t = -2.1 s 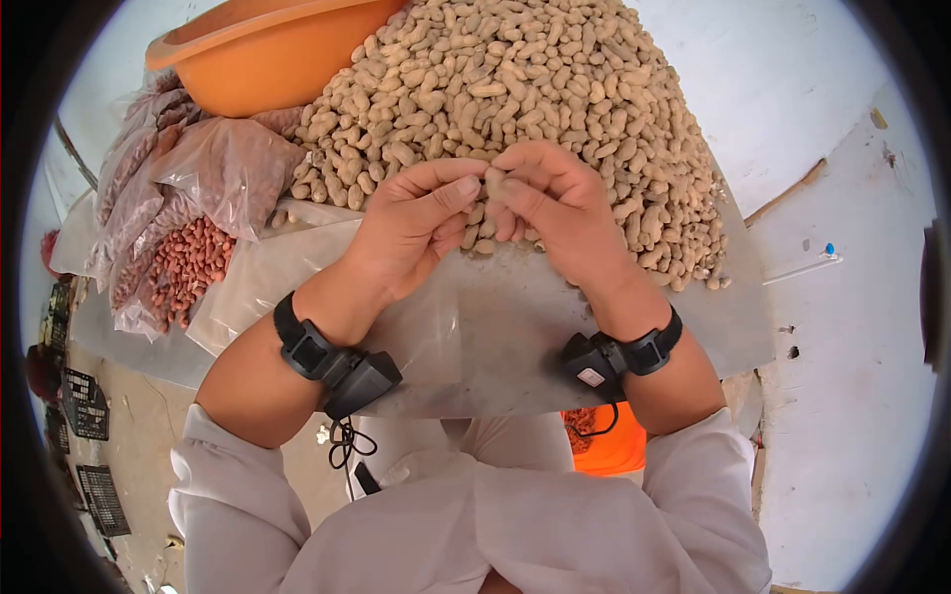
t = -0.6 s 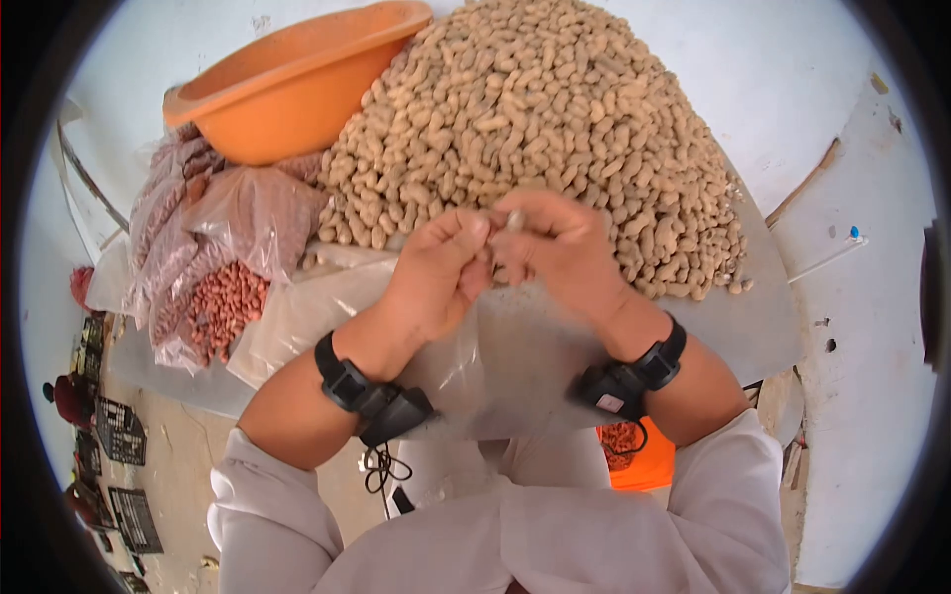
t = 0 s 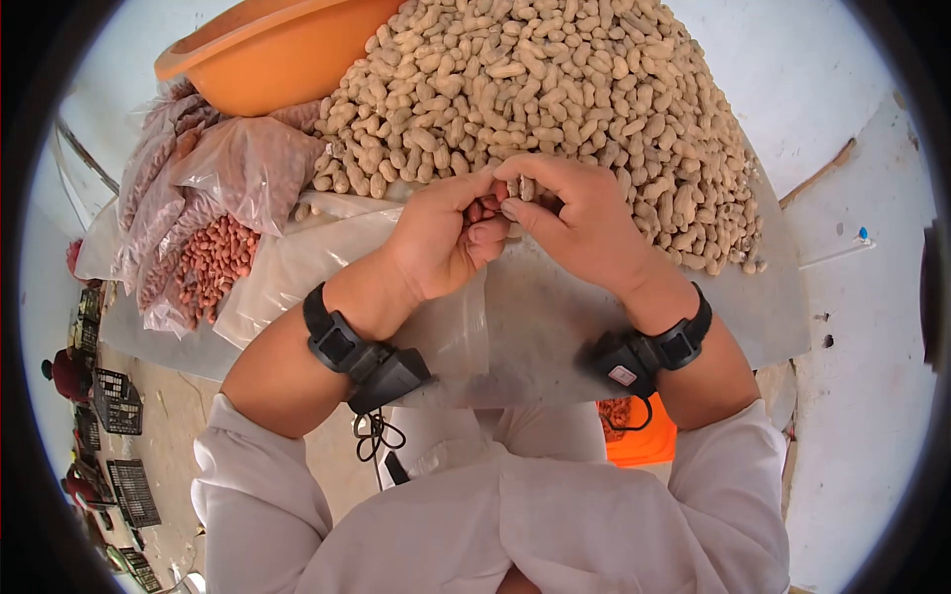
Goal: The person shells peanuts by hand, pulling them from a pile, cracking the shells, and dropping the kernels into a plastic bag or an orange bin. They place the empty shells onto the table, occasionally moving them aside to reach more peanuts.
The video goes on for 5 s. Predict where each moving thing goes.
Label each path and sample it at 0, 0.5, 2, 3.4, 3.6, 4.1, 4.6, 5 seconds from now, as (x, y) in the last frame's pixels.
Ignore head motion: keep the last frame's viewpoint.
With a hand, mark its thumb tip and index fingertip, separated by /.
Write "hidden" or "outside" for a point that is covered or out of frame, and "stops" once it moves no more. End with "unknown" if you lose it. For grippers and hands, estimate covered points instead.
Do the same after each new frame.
tan peanut shell: (525, 189) (552, 212) (538, 302) stops
tan peanut shell: hidden hidden (510, 175) (508, 201) (510, 204) (539, 281) stops
left hand: (487, 172)/(494, 191) (484, 167)/(512, 172) (507, 174)/(514, 167) (488, 186)/(483, 198) (490, 183)/(488, 202) (477, 154)/(493, 154) (479, 156)/(496, 155) (508, 175)/(513, 167)
right hand: (517, 199)/(510, 174) (557, 219)/(542, 214) (520, 190)/(520, 167) (519, 211)/(514, 193) (518, 210)/(518, 193) (536, 213)/(522, 197) (533, 217)/(524, 206) (528, 185)/(543, 170)

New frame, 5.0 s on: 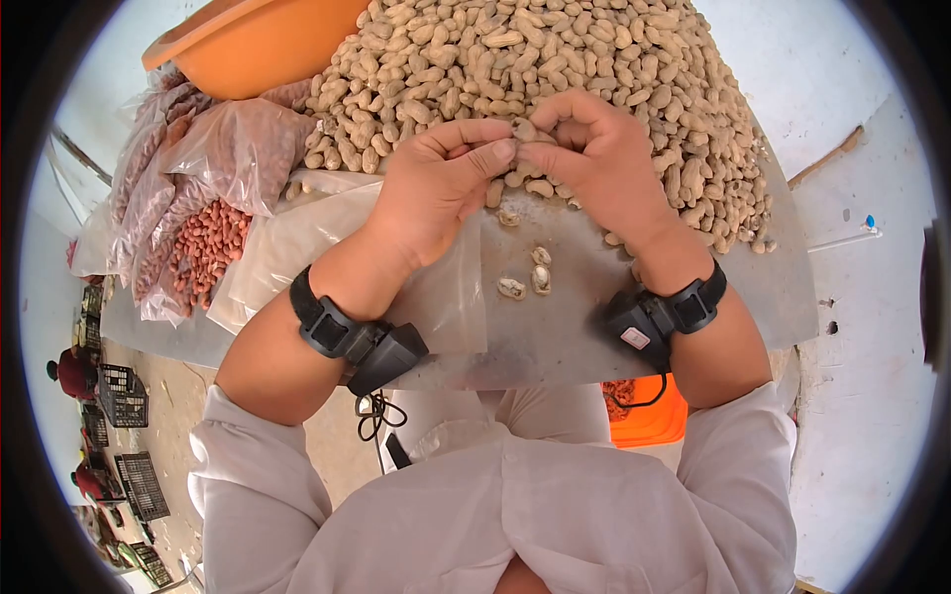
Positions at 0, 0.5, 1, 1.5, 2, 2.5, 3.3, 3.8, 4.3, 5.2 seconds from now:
handful of red peanut kernels: hidden (459, 154) (463, 156) (448, 146) (464, 173) (440, 159) (458, 158) (470, 158) (476, 167) hidden
long tan peanut shell: (525, 132) (508, 138) (513, 133) (504, 138) (498, 169) (520, 181) (507, 241) stops
tan peanut shell: hidden hidden hidden hidden hidden hidden (523, 155) (520, 138) (518, 147) (516, 129)
left hand: (504, 142)/(510, 134) (509, 148)/(506, 147) (503, 153)/(500, 158) (478, 122)/(499, 130) (468, 132)/(472, 156) (442, 106)/(472, 122) (502, 142)/(515, 139) (515, 158)/(518, 151) (510, 169)/(501, 169) (491, 134)/(502, 143)
right hand: (526, 153)/(543, 137) (526, 161)/(522, 146) (525, 142)/(515, 154) (532, 130)/(520, 128) (521, 161)/(504, 145) (550, 179)/(529, 166) (542, 156)/(539, 139) (527, 147)/(520, 139) (524, 154)/(515, 145) (518, 140)/(506, 131)

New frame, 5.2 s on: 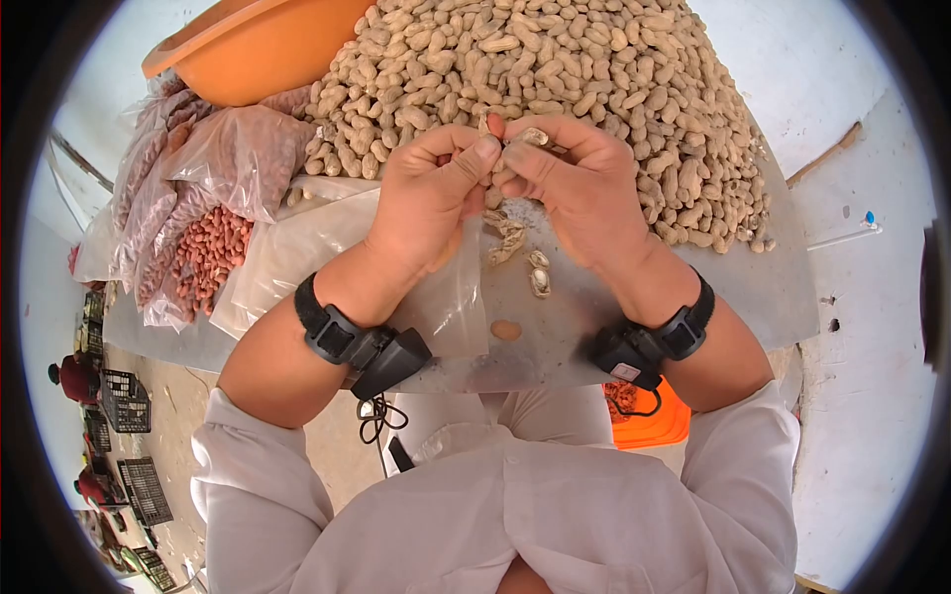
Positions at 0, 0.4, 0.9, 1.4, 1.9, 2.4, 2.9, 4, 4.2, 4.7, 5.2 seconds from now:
clear plastic bag: (443, 307) (443, 307) (443, 307) (443, 307) (443, 307) (443, 307) (443, 307) (443, 307) (443, 307) (434, 321) (417, 324)
handful of red peanut kernels: hidden hidden hidden (468, 182) (464, 191) (453, 176) (466, 175) (513, 239) (565, 238) (672, 256) (531, 239)
tan peanut shell: (513, 135) (514, 137) (486, 131) (478, 125) (470, 132) (462, 138) (468, 127) (528, 116) (528, 86) hidden hidden
left hand: (488, 141)/(499, 149) (488, 143)/(503, 155) (483, 141)/(504, 152) (473, 132)/(485, 157) (474, 148)/(467, 171) (456, 134)/(470, 145) (462, 124)/(475, 150) (517, 137)/(541, 149) (513, 116)/(529, 130) (542, 250)/(509, 241) (479, 232)/(458, 243)
right hand: (515, 147)/(503, 138) (502, 163)/(504, 143) (513, 158)/(510, 140) (508, 165)/(505, 148) (506, 176)/(491, 157) (534, 211)/(517, 202) (526, 127)/(482, 180) (566, 198)/(512, 180) (619, 204)/(567, 186) (711, 229)/(675, 202) (584, 187)/(529, 193)

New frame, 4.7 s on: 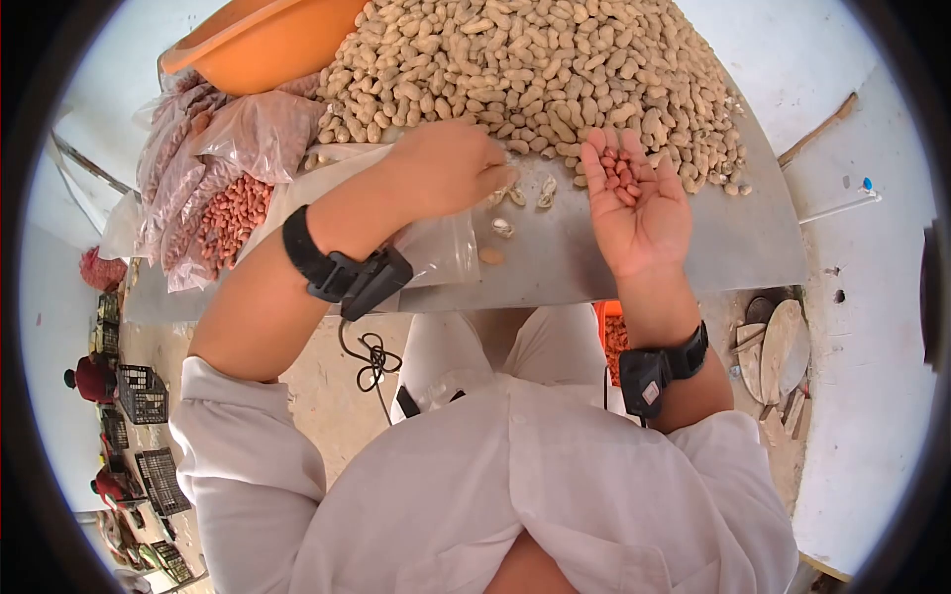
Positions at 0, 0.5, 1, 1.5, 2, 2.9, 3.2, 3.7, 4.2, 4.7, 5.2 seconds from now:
clear plastic bag: (423, 241) (409, 239) (396, 246) (394, 224) (432, 207) stops
handful of red peanut kernels: (620, 175) (497, 166) (444, 192) (390, 222) (407, 212) hidden hidden hidden hidden hidden hidden
left hand: (508, 176)/(483, 175) (454, 162)/(441, 176) (424, 153)/(419, 169) (457, 126)/(442, 148) (427, 58)/(454, 63) (483, 119)/(486, 109) (483, 125)/(486, 115) (482, 116)/(485, 110) (482, 113)/(489, 96) (478, 111)/(481, 91) (467, 103)/(475, 89)
right hand: (659, 155)/(623, 134) (540, 127)/(494, 133) (460, 95)/(425, 120) (534, 142)/(524, 129) (529, 148)/(523, 139) (500, 116)/(497, 111) (502, 120)/(501, 117) (503, 109)/(501, 107) (512, 96)/(502, 93) (508, 99)/(490, 98) (504, 96)/(489, 97)

